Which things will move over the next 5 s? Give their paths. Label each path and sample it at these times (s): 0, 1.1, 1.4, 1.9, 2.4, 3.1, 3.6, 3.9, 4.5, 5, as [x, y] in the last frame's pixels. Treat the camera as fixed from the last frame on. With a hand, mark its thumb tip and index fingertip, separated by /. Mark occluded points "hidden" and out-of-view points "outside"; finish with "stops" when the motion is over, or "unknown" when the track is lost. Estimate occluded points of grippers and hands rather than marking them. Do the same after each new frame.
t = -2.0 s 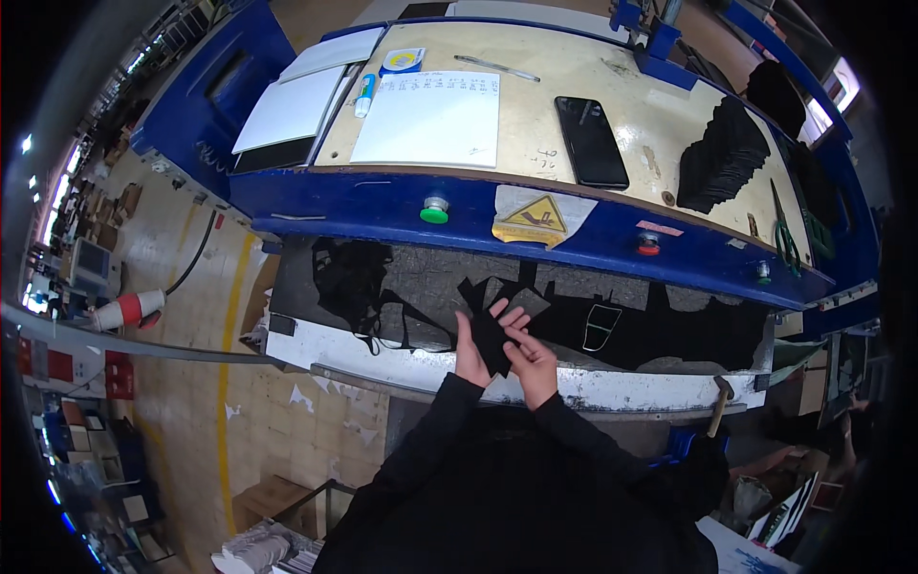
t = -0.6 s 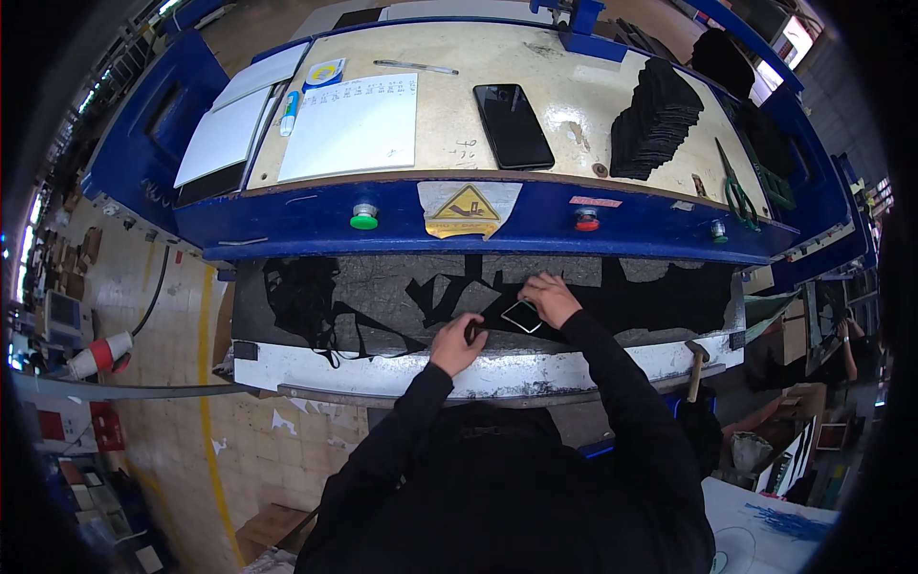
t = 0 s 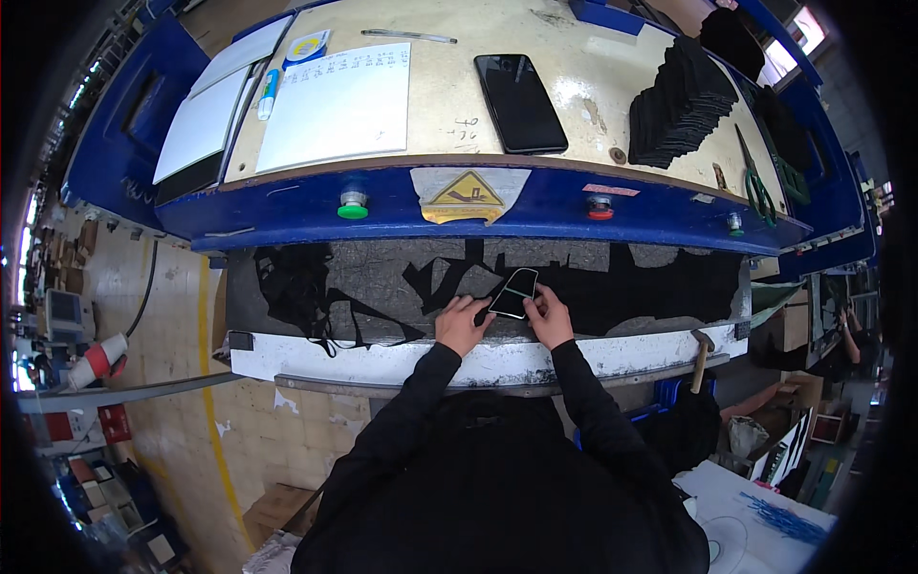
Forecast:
green metal cutting die: [514, 293] [518, 268] [518, 268] hidden hidden [517, 275] [573, 288] [585, 301] [584, 314] [584, 314]
small bunch of black cut fabric pieces: [479, 316] [469, 314] [444, 361] [451, 342] [451, 337] [420, 354] [502, 308] [508, 285] [478, 317] [447, 356]
sliding cutting table with white edge: [488, 309] [488, 309] [489, 286] [491, 285] [491, 285] [490, 312] stops
left hand: [493, 315]/[488, 300] [470, 314]/[480, 296] [443, 365]/[450, 349] [450, 350]/[451, 334] [451, 340]/[447, 330] [421, 345]/[431, 342] [510, 306]/[508, 289] [520, 308]/[520, 283] [495, 323]/[494, 315] [406, 323]/[463, 309]
right hand: [527, 300]/[534, 285] [552, 285]/[551, 274] [758, 268]/[755, 261] [578, 335]/[577, 329] [556, 341]/[563, 338] [506, 296]/[518, 287] [556, 291]/[569, 295] [561, 312]/[575, 308] [504, 338]/[508, 328] [462, 353]/[459, 359]

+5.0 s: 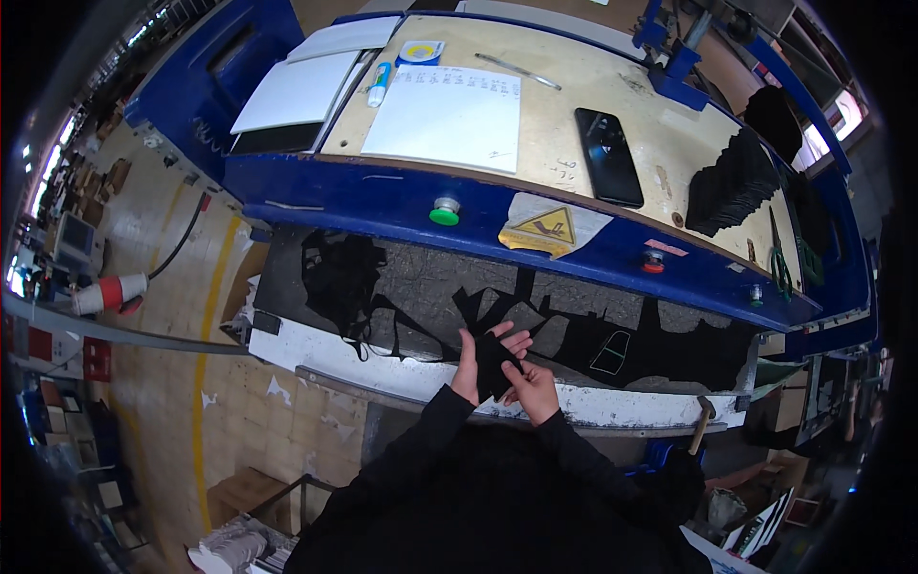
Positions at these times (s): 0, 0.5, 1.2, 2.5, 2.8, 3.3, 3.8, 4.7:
green metal cutting die: [611, 352] [611, 352] [611, 352] [611, 352] [611, 352] [606, 350] [590, 338] [580, 336]
small bunch of black cut fabric pieces: [491, 364] [507, 378] [606, 380] [611, 406] [567, 430] [536, 411] [554, 363] [554, 362]
left hand: [458, 327]/[512, 323] [510, 352]/[529, 341] [597, 349]/[615, 346] [614, 380]/[619, 374] [577, 429]/[576, 407] [547, 397]/[548, 377] [565, 365]/[559, 349] [553, 368]/[558, 343]
right hand: [506, 364]/[499, 370] [523, 377]/[515, 392] [610, 393]/[605, 397] [607, 421]/[606, 434] [617, 368]/[618, 366] [617, 342]/[614, 331] [597, 357]/[616, 328] [582, 354]/[602, 320]

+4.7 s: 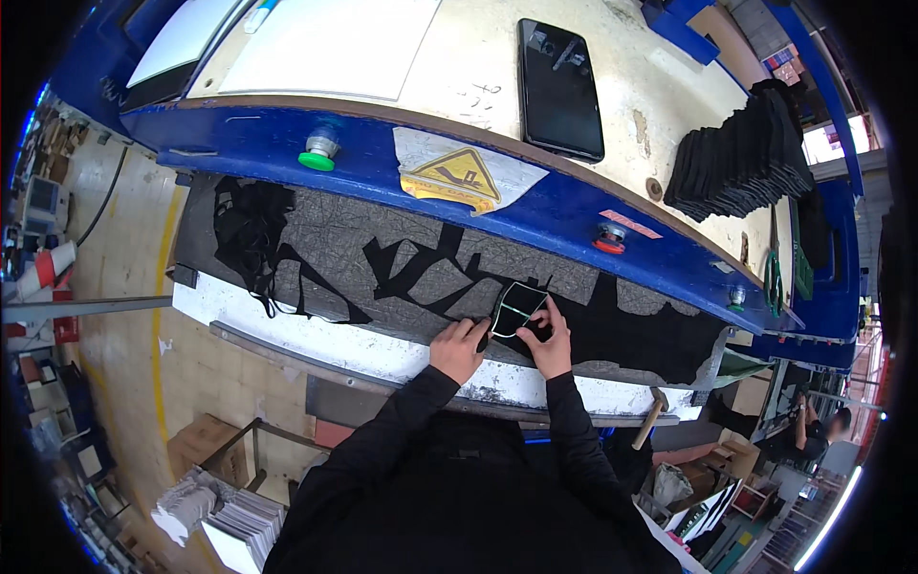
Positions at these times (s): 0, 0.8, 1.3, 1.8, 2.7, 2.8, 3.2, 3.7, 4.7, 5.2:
green metal cutting die: [518, 311] [519, 308] [524, 281] [524, 281] [524, 281] [524, 281] [524, 281] [597, 327] [597, 356] [597, 356]
small bunch of black cut fabric pieces: [480, 342] [478, 330] [460, 342] [448, 333] [480, 335] [480, 347] [435, 364] [508, 325] [459, 352] [454, 388]
sliding cutting table with white edge: [459, 309] [459, 309] [459, 309] [468, 278] [452, 255] [452, 266] [462, 300] stops
left hand: [479, 347]/[488, 319] [488, 331]/[495, 310] [457, 351]/[474, 312] [447, 341]/[458, 313] [478, 350]/[473, 322] [479, 359]/[476, 331] [436, 367]/[439, 355] [516, 325]/[521, 301] [480, 334]/[484, 338] [445, 347]/[481, 334]
right hand: [517, 334]/[547, 296] [517, 333]/[549, 287] [611, 304]/[618, 293] [738, 324]/[729, 308] [561, 379]/[578, 366] [562, 386]/[580, 374] [528, 345]/[540, 329] [573, 318]/[579, 332] [503, 352]/[503, 342] [499, 451]/[493, 438]

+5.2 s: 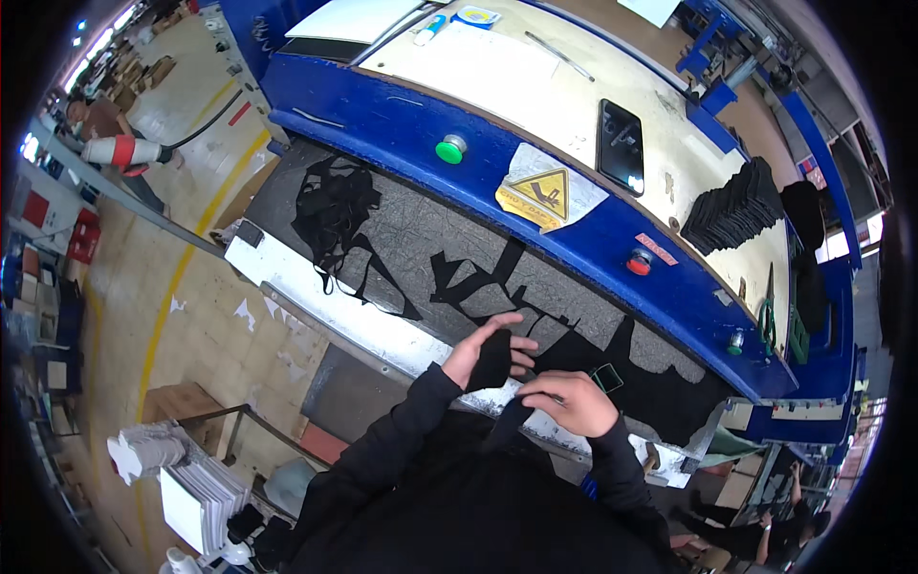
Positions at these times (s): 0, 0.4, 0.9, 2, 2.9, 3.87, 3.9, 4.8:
green metal cutting die: [607, 379] [607, 379] [607, 379] [575, 361] [556, 356] [621, 377] stops
small bunch of black cut fabric pieces: [491, 360] [556, 408] [614, 446] [507, 359] [517, 357] [515, 353] [516, 350] [524, 362]
sliding cutting table with white edge: [480, 316] [480, 316] [480, 316] [480, 316] [480, 316] [500, 306] [501, 304] [524, 278]
left hand: [493, 320]/[521, 319] [557, 358]/[584, 368] [623, 411]/[630, 418] [520, 365]/[522, 345] [522, 370]/[535, 354] [506, 361]/[521, 335] [508, 360]/[519, 337] [552, 345]/[554, 323]
right hand: [528, 405]/[524, 394] [567, 397]/[575, 389] [627, 431]/[629, 423] [590, 364]/[593, 355] [561, 366]/[573, 354] [727, 368]/[706, 371] [722, 373]/[700, 381] [612, 387]/[628, 378]

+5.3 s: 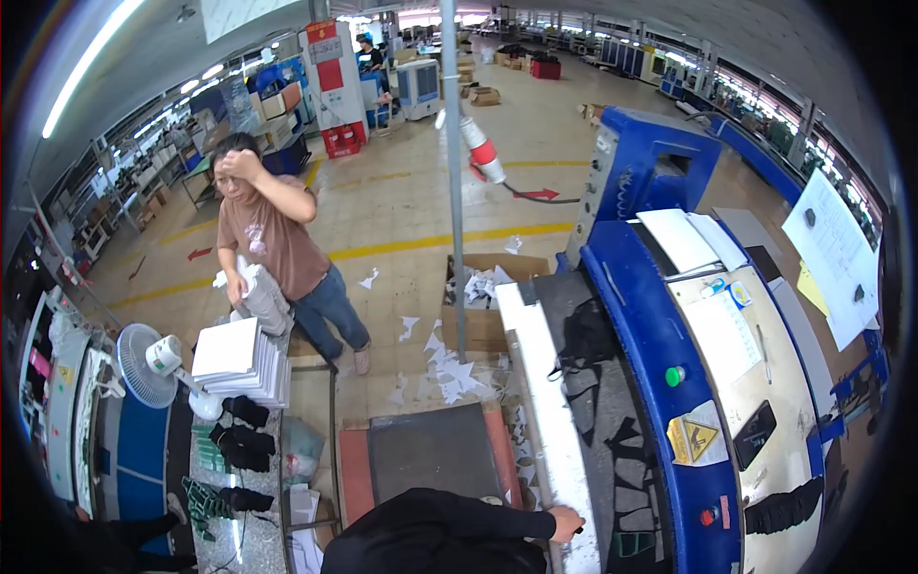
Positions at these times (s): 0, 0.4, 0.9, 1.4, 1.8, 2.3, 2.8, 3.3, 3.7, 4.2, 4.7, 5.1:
green metal cutting die: [634, 544] [634, 544] [634, 544] [634, 544] [634, 544] [634, 544] [634, 544] [634, 544] [634, 544] outside [599, 561] [603, 559]
small bunch of black cut fabric pieces: [578, 527] [597, 528] [596, 527] [595, 527] [544, 536] [579, 534] [596, 529] [571, 541] [566, 551] [572, 552] [578, 546] [580, 550]
sliding cutting table with white edge: [595, 481] [572, 491] stops
left hand: [568, 533]/[572, 528] [591, 535]/[597, 531] [596, 551]/[611, 540] [598, 531]/[606, 528] [569, 530]/[570, 541] [579, 536]/[590, 531] [616, 496]/[620, 529] [598, 511]/[602, 542] [587, 539]/[593, 546] [583, 557]/[587, 551] stops
right hand: outside [602, 550]/[608, 558] outside [598, 544]/[619, 537] [599, 540]/[610, 537] [595, 550]/[600, 548] [599, 542]/[610, 540] [579, 545]/[586, 542] [587, 550]/[602, 547] outside/[625, 570] [611, 564]/[605, 573] [612, 564]/[597, 569]

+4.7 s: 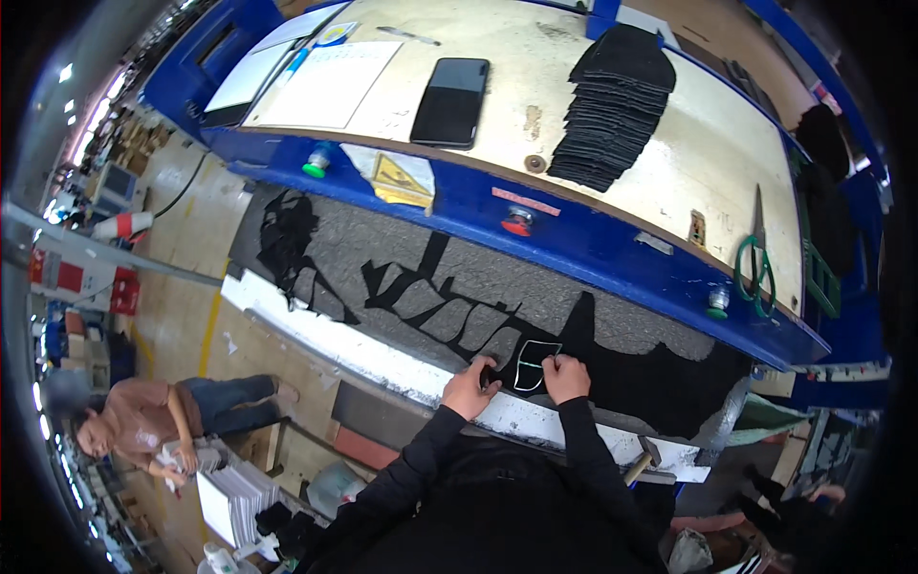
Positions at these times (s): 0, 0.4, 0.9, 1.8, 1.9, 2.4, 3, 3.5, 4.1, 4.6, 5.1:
green metal cutting die: [535, 364] [535, 359] [536, 353] [547, 304] [547, 304] [547, 304] [547, 304] [547, 304] [538, 333] [611, 370] [599, 380]
small bunch of black cut fabric pieces: [488, 377] [498, 376] [498, 370] [478, 378] [486, 364] [498, 346] [494, 343] [474, 378] [497, 338] [525, 332] [487, 345]
sliding cutting table with white edge: [452, 330] [452, 330] [452, 330] [465, 302] [470, 299] [483, 290] [507, 303] [495, 324] [476, 326] stops
left hand: [499, 386]/[491, 367] [509, 381]/[504, 366] [509, 373]/[508, 359] [471, 390]/[483, 358] [480, 377]/[487, 349] [491, 360]/[495, 337] [488, 355]/[492, 334] [476, 384]/[481, 371] [505, 335]/[508, 328] [527, 344]/[532, 323] [503, 352]/[509, 343]
right hand: [547, 359]/[556, 370] [552, 355]/[545, 370] [555, 347]/[548, 364] [740, 362]/[750, 355] [753, 335]/[764, 349] [563, 388]/[577, 373] [568, 388]/[576, 374] [548, 380]/[557, 378] [516, 340]/[524, 340] [591, 369]/[601, 369] [520, 359]/[528, 350]

